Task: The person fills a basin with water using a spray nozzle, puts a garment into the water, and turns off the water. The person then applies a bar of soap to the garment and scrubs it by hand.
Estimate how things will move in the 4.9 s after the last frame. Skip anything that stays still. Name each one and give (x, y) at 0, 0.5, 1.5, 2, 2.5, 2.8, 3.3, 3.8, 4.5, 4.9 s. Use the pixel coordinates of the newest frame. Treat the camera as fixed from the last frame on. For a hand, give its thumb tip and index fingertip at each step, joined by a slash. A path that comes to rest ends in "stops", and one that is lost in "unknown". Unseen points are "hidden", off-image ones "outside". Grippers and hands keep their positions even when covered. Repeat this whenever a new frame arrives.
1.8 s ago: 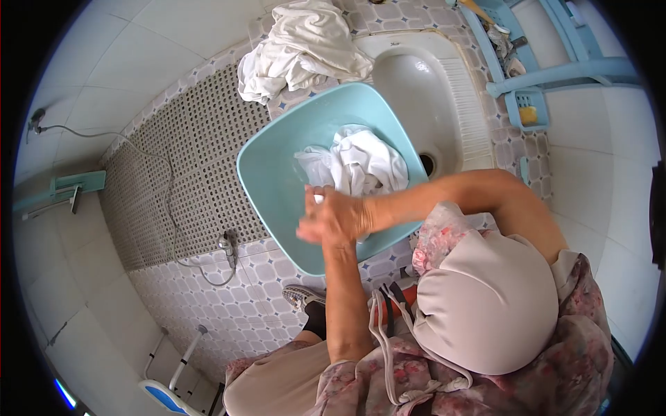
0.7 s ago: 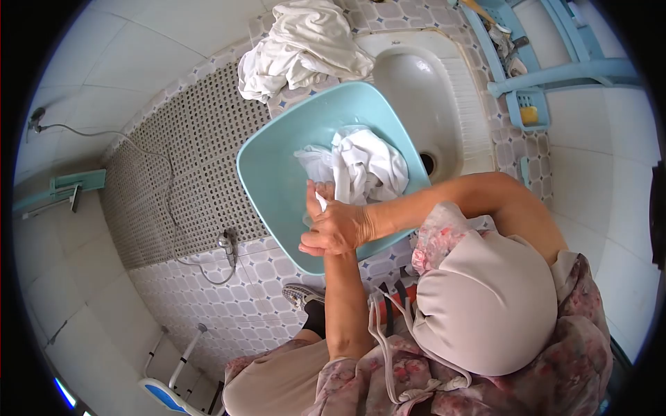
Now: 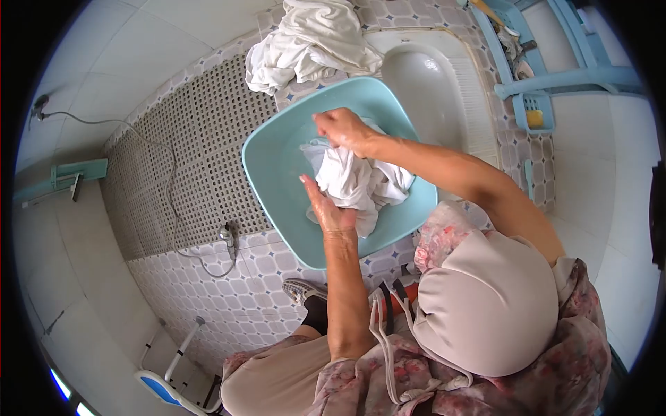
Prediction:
white garment: (357, 181) (358, 178) (353, 175) (344, 171) (361, 159) (359, 166) (359, 186) (362, 159) (358, 185) (357, 185)
left hand: (304, 173)/(330, 155) (317, 176)/(329, 164) (324, 182)/(322, 186) (306, 199)/(300, 181) (306, 182)/(299, 191) (301, 188)/(310, 175) (317, 175)/(329, 166) (315, 170)/(317, 167) (323, 181)/(314, 182) (321, 168)/(331, 160)
right hand: (314, 120)/(322, 133) (321, 131)/(328, 142) (360, 141)/(355, 135) (340, 127)/(332, 121) (299, 177)/(308, 168) (305, 212)/(312, 202) (304, 180)/(311, 171) (307, 181)/(311, 174) (300, 164)/(309, 157) (300, 159)/(309, 153)

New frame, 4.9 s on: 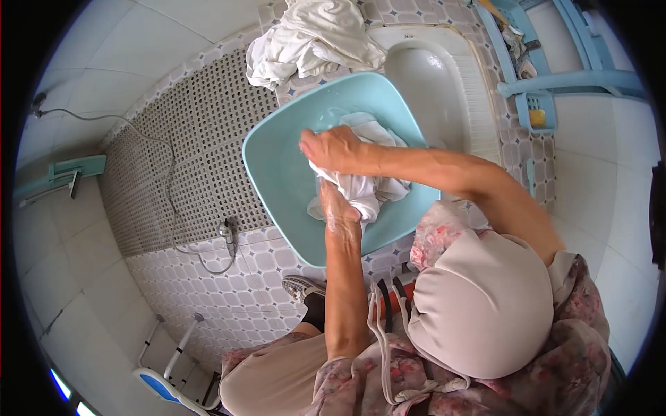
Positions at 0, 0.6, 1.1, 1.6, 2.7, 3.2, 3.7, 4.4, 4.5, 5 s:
white garment: (360, 182) (353, 171) (359, 183) (352, 172) (349, 171) (342, 167) (345, 169) (361, 184) (360, 182) (362, 157)
left hand: (323, 165)/(333, 156) (309, 176)/(314, 167) (322, 171)/(330, 161) (305, 166)/(321, 151) (311, 183)/(302, 174) (294, 183)/(282, 167) (284, 175)/(287, 172) (336, 169)/(338, 159) (328, 163)/(332, 152) (319, 174)/(327, 162)
right hand: (302, 155)/(311, 149) (310, 118)/(324, 120) (315, 164)/(311, 145) (323, 114)/(317, 110) (338, 142)/(334, 133) (345, 129)/(325, 115) (331, 126)/(326, 118) (305, 177)/(311, 166) (308, 160)/(317, 151) (310, 197)/(312, 185)

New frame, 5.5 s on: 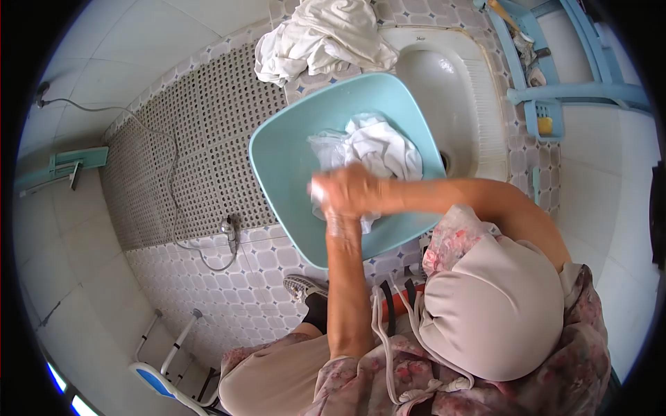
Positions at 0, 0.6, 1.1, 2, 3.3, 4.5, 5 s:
white garment: (373, 158) (373, 153) (363, 173) (371, 160) (368, 174) (371, 155) (371, 159)
left hand: (326, 176)/(335, 168) (328, 172)/(336, 164) (298, 172)/(309, 161) (320, 175)/(326, 163) (334, 178)/(336, 167) (321, 178)/(318, 172) (346, 179)/(346, 173)
right hand: (320, 193)/(321, 179) (323, 190)/(324, 176) (335, 141)/(343, 144) (319, 211)/(324, 202) (319, 184)/(323, 175) (316, 174)/(316, 167) (318, 211)/(324, 207)

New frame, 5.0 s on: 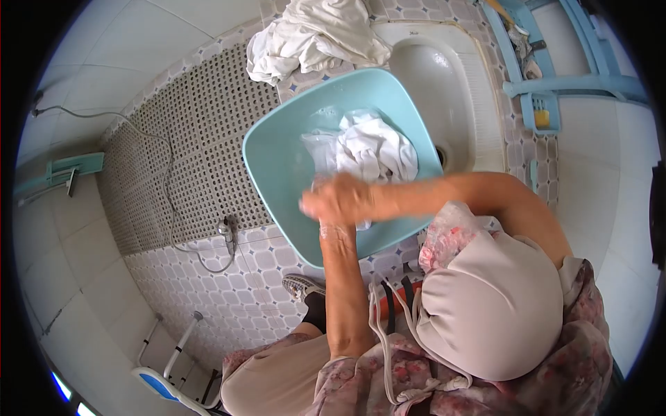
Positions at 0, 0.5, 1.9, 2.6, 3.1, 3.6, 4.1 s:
white garment: (366, 156) (362, 182) (365, 183) (367, 154) (366, 180) (358, 174) (353, 171)
left hand: (342, 177)/(341, 171) (339, 174)/(341, 163) (326, 168)/(335, 158) (331, 175)/(334, 169) (328, 165)/(337, 163) (295, 170)/(311, 160) (296, 178)/(294, 172)
right hand: (314, 211)/(319, 207) (309, 159)/(318, 160) (306, 157)/(310, 149) (311, 195)/(305, 183) (320, 165)/(318, 150) (309, 143)/(318, 138) (329, 143)/(321, 130)

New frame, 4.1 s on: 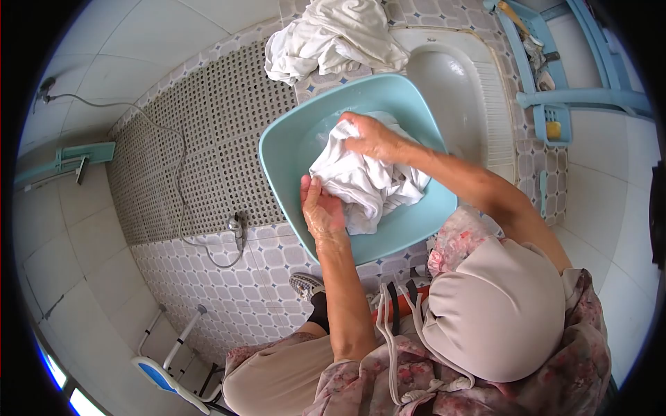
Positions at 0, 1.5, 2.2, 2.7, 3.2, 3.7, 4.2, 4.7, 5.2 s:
white garment: (367, 175) (382, 157) (383, 161) (377, 174) (366, 177) (381, 160) (381, 160) (376, 181) (383, 162)
left hand: (311, 178)/(309, 173) (333, 176)/(343, 171) (325, 181)/(333, 172) (343, 180)/(347, 174) (316, 177)/(321, 169) (319, 184)/(332, 178) (331, 177)/(346, 168) (347, 172)/(360, 164) (344, 168)/(356, 158)
right hand: (345, 146)/(338, 132) (320, 195)/(332, 190) (320, 215)/(328, 208) (333, 124)/(345, 138) (336, 139)/(341, 136) (324, 213)/(332, 202) (324, 210)/(328, 201) (325, 169)/(327, 156) (329, 180)/(335, 169)

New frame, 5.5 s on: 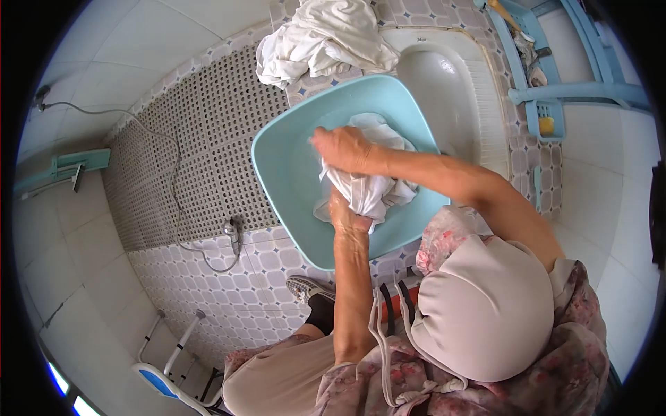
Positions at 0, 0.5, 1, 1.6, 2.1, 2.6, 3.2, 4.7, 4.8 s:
white garment: (367, 183) (363, 177) (357, 176) (355, 180) (370, 162) (372, 160) (371, 158) (360, 182) (353, 177)
left hand: (335, 172)/(346, 161) (335, 189)/(330, 178) (309, 183)/(307, 172) (304, 179)/(302, 173) (323, 179)/(332, 179) (334, 178)/(343, 171) (331, 181)/(339, 177) (308, 178)/(328, 166) (291, 183)/(308, 167)
right hand: (318, 146)/(325, 141) (327, 121)/(327, 125) (330, 128)/(327, 122) (321, 143)/(328, 144) (315, 216)/(322, 209) (316, 197)/(321, 191) (316, 209)/(321, 198) (308, 148)/(314, 144) (303, 125)/(313, 125)

